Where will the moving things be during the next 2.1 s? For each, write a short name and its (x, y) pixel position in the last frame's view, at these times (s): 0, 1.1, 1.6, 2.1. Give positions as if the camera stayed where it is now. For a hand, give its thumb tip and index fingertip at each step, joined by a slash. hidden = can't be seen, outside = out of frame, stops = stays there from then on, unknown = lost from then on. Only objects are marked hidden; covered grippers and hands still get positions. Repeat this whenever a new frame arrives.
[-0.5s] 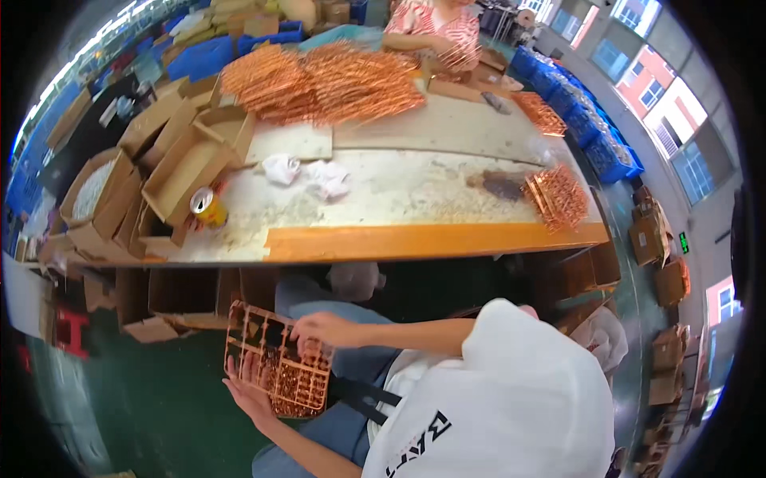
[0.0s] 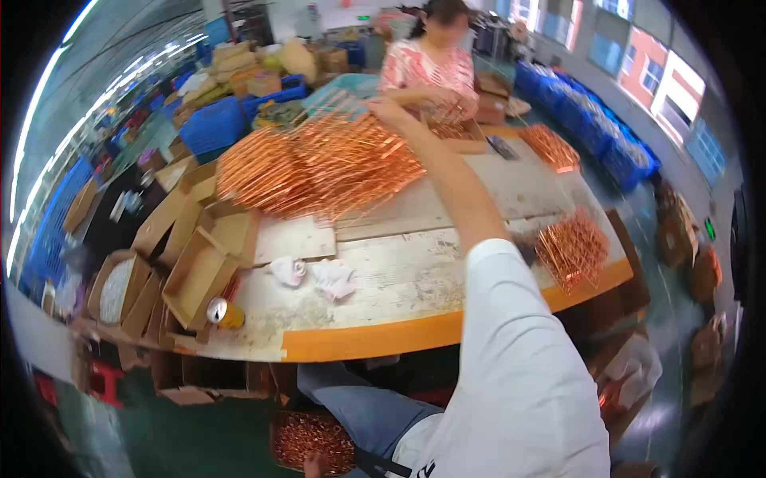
copper-colored plastic sprue with rings: hidden (452, 302) outside (274, 468)
left hand: (319, 453)/(321, 454) (348, 426)/(345, 403) outside (306, 475)/outside
right hand: (356, 107)/(353, 113) (487, 349)/(501, 288) (298, 467)/(273, 450) (300, 456)/(298, 452)

